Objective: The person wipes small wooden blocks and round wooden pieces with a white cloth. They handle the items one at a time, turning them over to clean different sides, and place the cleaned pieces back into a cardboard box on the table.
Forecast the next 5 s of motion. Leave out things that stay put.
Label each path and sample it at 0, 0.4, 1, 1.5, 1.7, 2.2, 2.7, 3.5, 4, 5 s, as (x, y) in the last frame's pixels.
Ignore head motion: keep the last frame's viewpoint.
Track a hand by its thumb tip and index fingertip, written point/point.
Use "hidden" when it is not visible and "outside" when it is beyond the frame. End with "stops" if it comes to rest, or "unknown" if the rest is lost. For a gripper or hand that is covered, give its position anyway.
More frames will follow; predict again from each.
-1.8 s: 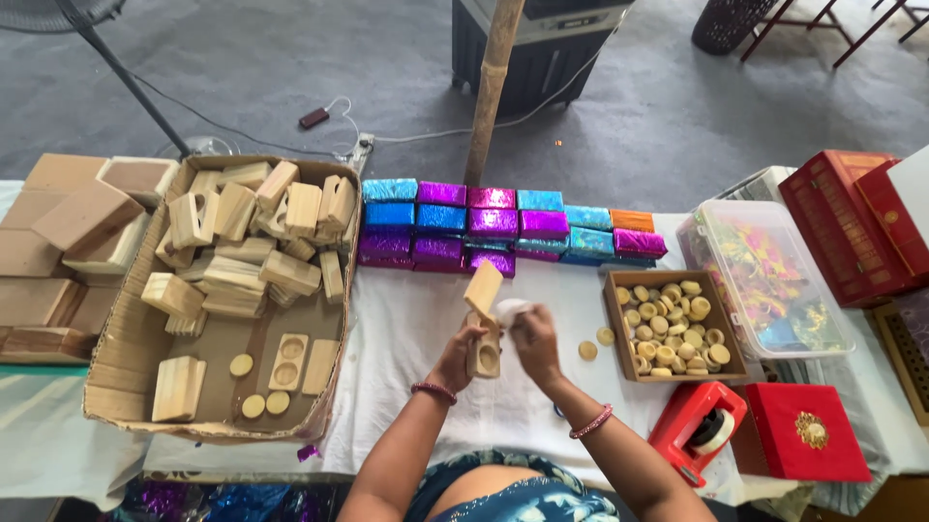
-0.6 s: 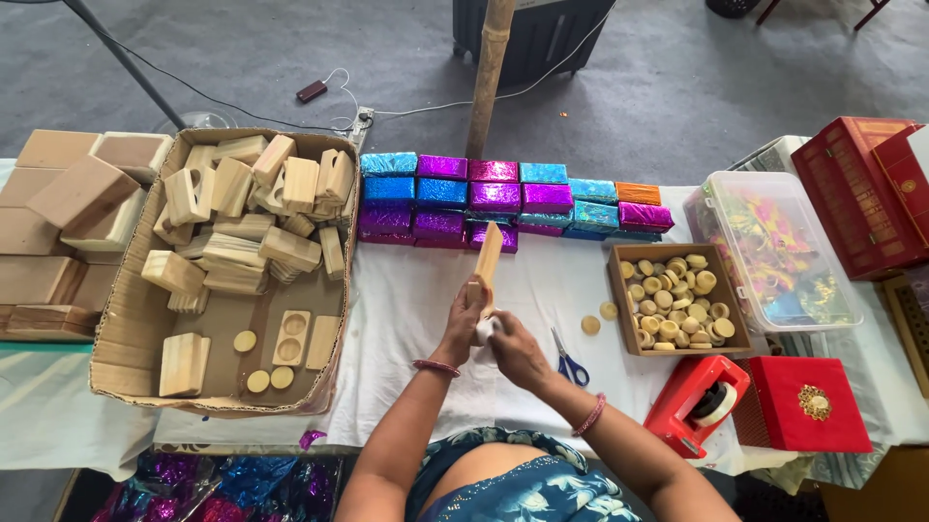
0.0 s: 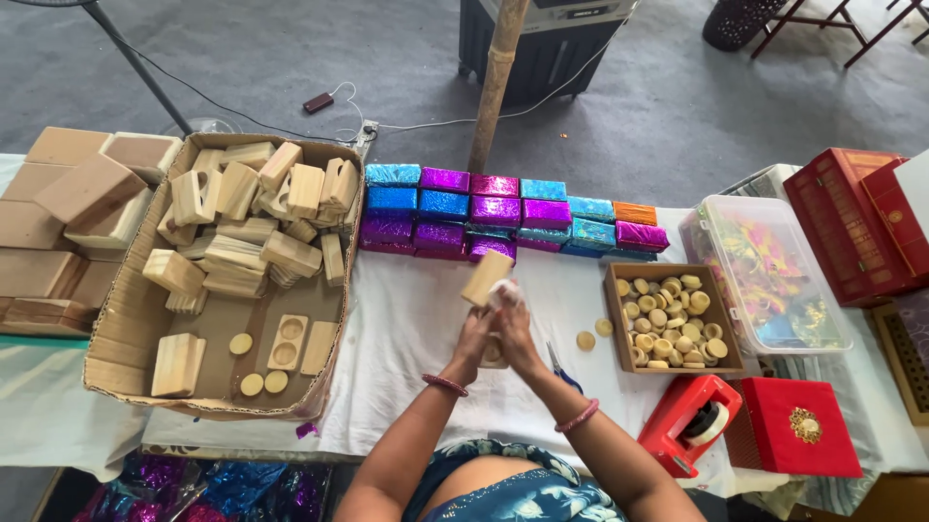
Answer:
wooden box with swivel lid: (485, 302) (475, 305) (490, 313) (489, 311) (486, 309) (493, 306) (500, 338) (485, 284) (499, 307) (530, 299)
white cloth: (505, 293) (506, 300) (510, 341) (507, 340) (501, 331) (512, 319) (520, 277) (472, 307) (515, 286) (517, 297)
left hand: (495, 307)/(492, 298) (488, 309)/(498, 315) (505, 338)/(492, 315) (500, 339)/(486, 313) (497, 334)/(483, 309) (504, 327)/(494, 307) (490, 311)/(510, 315) (444, 291)/(488, 296) (486, 318)/(501, 312) (502, 316)/(503, 296)
right hand: (505, 303)/(504, 286) (495, 317)/(486, 303) (501, 306)/(495, 326) (500, 309)/(490, 321) (496, 316)/(491, 322) (504, 306)/(502, 324) (497, 297)/(523, 264) (463, 344)/(469, 306) (517, 304)/(515, 283) (514, 307)/(524, 281)

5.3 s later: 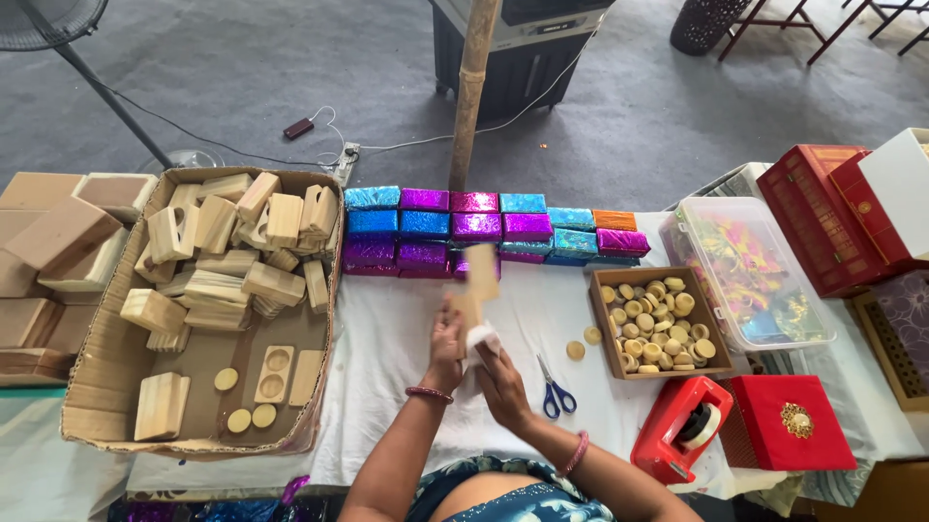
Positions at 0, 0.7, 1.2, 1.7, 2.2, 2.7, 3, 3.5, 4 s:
wooden box with swivel lid: (473, 297) (464, 299) (495, 310) (491, 312) (470, 304) (482, 312) (493, 320) (481, 315) (486, 324)
white cloth: (480, 342) (499, 347) (508, 325) (497, 333) (485, 367) (516, 348) (495, 333) (483, 360) (501, 328)
left hand: (459, 313)/(452, 293) (462, 312)/(447, 291) (481, 324)/(483, 297) (478, 312)/(497, 315) (459, 307)/(475, 305) (467, 310)/(480, 303) (484, 325)/(496, 320) (469, 316)/(481, 311) (483, 332)/(493, 321)
right hand: (480, 368)/(477, 339) (504, 348)/(504, 330) (504, 327)/(498, 316) (503, 342)/(497, 335) (482, 361)/(483, 344) (509, 334)/(509, 328) (505, 347)/(498, 340) (491, 375)/(491, 370) (505, 339)/(503, 320)

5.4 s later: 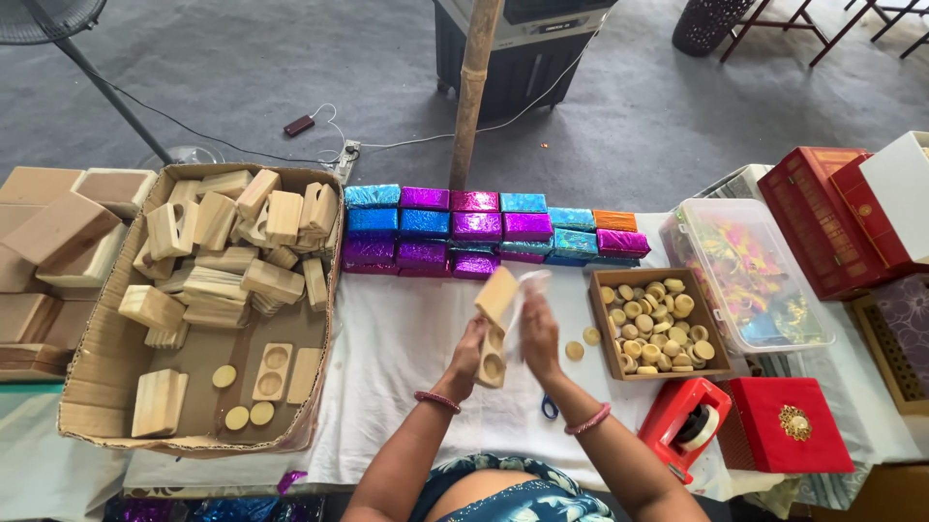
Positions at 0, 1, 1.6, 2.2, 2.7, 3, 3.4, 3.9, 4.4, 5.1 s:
wooden box with swivel lid: (493, 326) (467, 322) (471, 313) (480, 316) (440, 306) (452, 307) (470, 310) (455, 306) (463, 312) (470, 320)
white cloth: (530, 287) (497, 320) (490, 327) (503, 323) (490, 315) (474, 325) (490, 323) (483, 341) (475, 365) (482, 357)
left hand: (482, 324)/(491, 314) (475, 338)/(462, 324) (468, 314)/(484, 318) (483, 316)/(484, 317) (445, 307)/(443, 301) (455, 307)/(473, 303) (469, 316)/(475, 310) (445, 308)/(460, 307) (455, 314)/(458, 310) (451, 318)/(470, 320)
right hand: (525, 303)/(523, 286) (501, 324)/(497, 309) (491, 318)/(495, 300) (514, 307)/(489, 312) (497, 335)/(494, 316) (476, 341)/(474, 323) (487, 332)/(484, 320) (483, 343)/(477, 338) (472, 367)/(470, 366) (480, 360)/(476, 352)

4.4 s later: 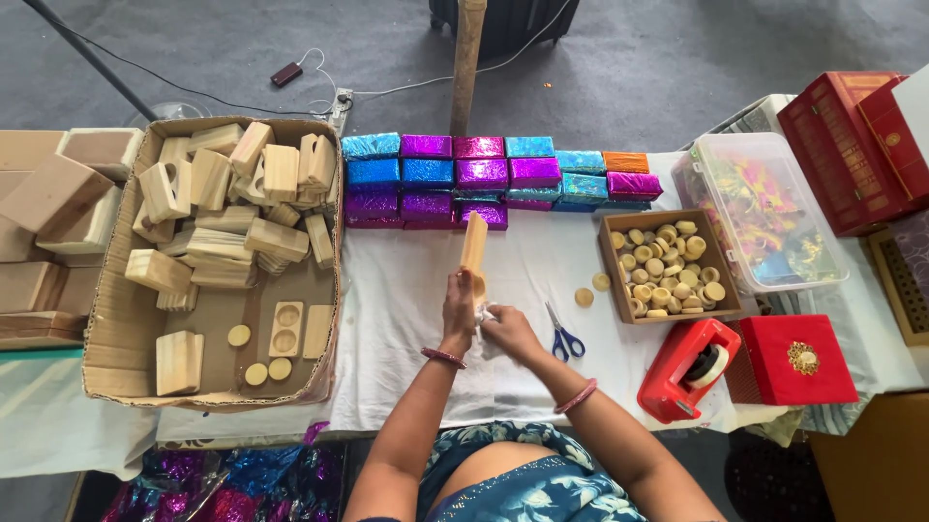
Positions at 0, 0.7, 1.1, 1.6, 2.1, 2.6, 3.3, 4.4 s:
wooden box with swivel lid: (473, 270) (480, 277) (474, 269) (480, 262) (489, 256) (477, 261) (522, 258) (538, 285)
white cloth: (488, 322) (494, 314) (501, 333) (511, 304) (523, 281) (513, 280) (537, 250) (562, 230)
left hand: (465, 272)/(468, 268) (461, 276)/(480, 277) (465, 263)/(470, 272) (483, 262)/(490, 269) (484, 257)/(478, 265) (483, 264)/(486, 264) (509, 269)/(527, 271) (534, 310)/(542, 291)
right hand: (485, 323)/(483, 323) (492, 317)/(488, 309) (521, 336)/(511, 333) (525, 322)/(512, 303) (520, 300)/(515, 281) (514, 300)/(510, 276) (530, 260)/(546, 232) (549, 251)/(553, 225)

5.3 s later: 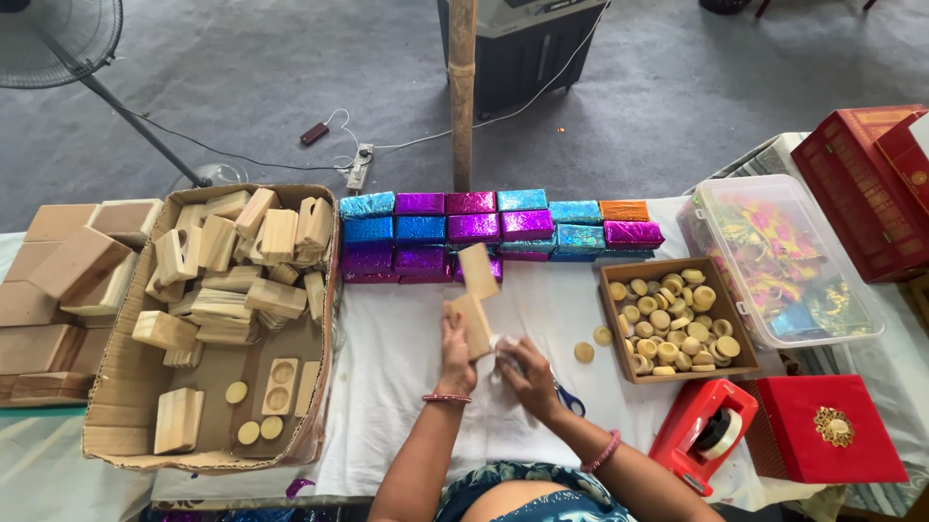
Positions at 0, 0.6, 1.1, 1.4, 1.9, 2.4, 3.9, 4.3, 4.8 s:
wooden box with swivel lid: (473, 300) (482, 305) (503, 316) (482, 309) (486, 304) (482, 326) (468, 330) stops
white cloth: (502, 352) (492, 347) (508, 331) (505, 350) (516, 386) (549, 332) (518, 349) (513, 347) (520, 339)
round wooden piece: (584, 352) (584, 352) (584, 352) (584, 352) (584, 352) hidden (509, 345) (500, 343) (498, 346)
left hand: (458, 313)/(451, 300) (470, 326)/(470, 305) (486, 323)/(498, 314) (466, 319)/(477, 308) (471, 314)/(481, 300) (490, 335)/(477, 330) (504, 343)/(505, 346) (507, 345)/(501, 324) (494, 338)/(507, 342)
right hand: (505, 357)/(503, 342) (491, 368)/(486, 352) (506, 344)/(504, 337) (512, 338)/(505, 332) (511, 355)/(502, 347) (549, 345)/(545, 343) (526, 353)/(530, 339) (518, 357)/(513, 344) (520, 354)/(510, 348)

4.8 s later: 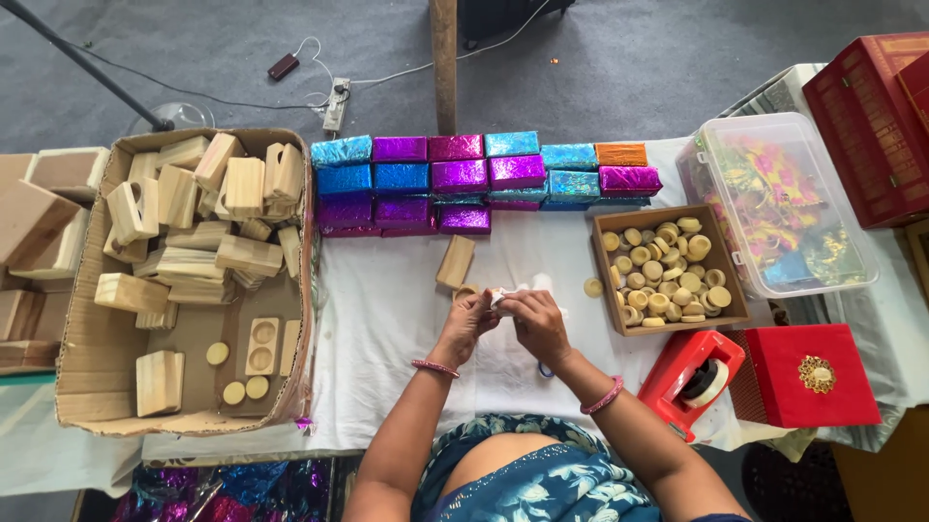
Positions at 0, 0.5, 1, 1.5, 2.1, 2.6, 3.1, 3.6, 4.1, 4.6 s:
white cloth: (512, 296) (501, 312) (509, 304) (512, 301) (510, 305) (568, 281) (530, 305) (511, 307) (506, 309) (496, 324)
round wooden piece: (489, 302) (493, 298) (493, 295) (493, 291) hidden hidden (463, 297) stops
round wooden piece: (592, 287) (592, 287) (592, 287) (592, 287) (592, 287) hidden hidden hidden (494, 294) (494, 296)
left hand: (486, 293)/(498, 296) (485, 293)/(494, 304) (494, 293)/(499, 283) (487, 291)/(487, 277) (512, 313)/(508, 307) (469, 304)/(466, 299) (507, 309)/(514, 307) (510, 307)/(511, 295) (495, 296)/(497, 287) (496, 299)/(497, 289)
right hand: (512, 311)/(502, 305) (503, 324)/(497, 314) (515, 308)/(508, 294) (521, 301)/(513, 289) (519, 288)/(504, 292) (567, 288)/(578, 264) (525, 314)/(531, 292) (517, 285)/(522, 274) (505, 315)/(503, 301) (500, 315)/(501, 306)

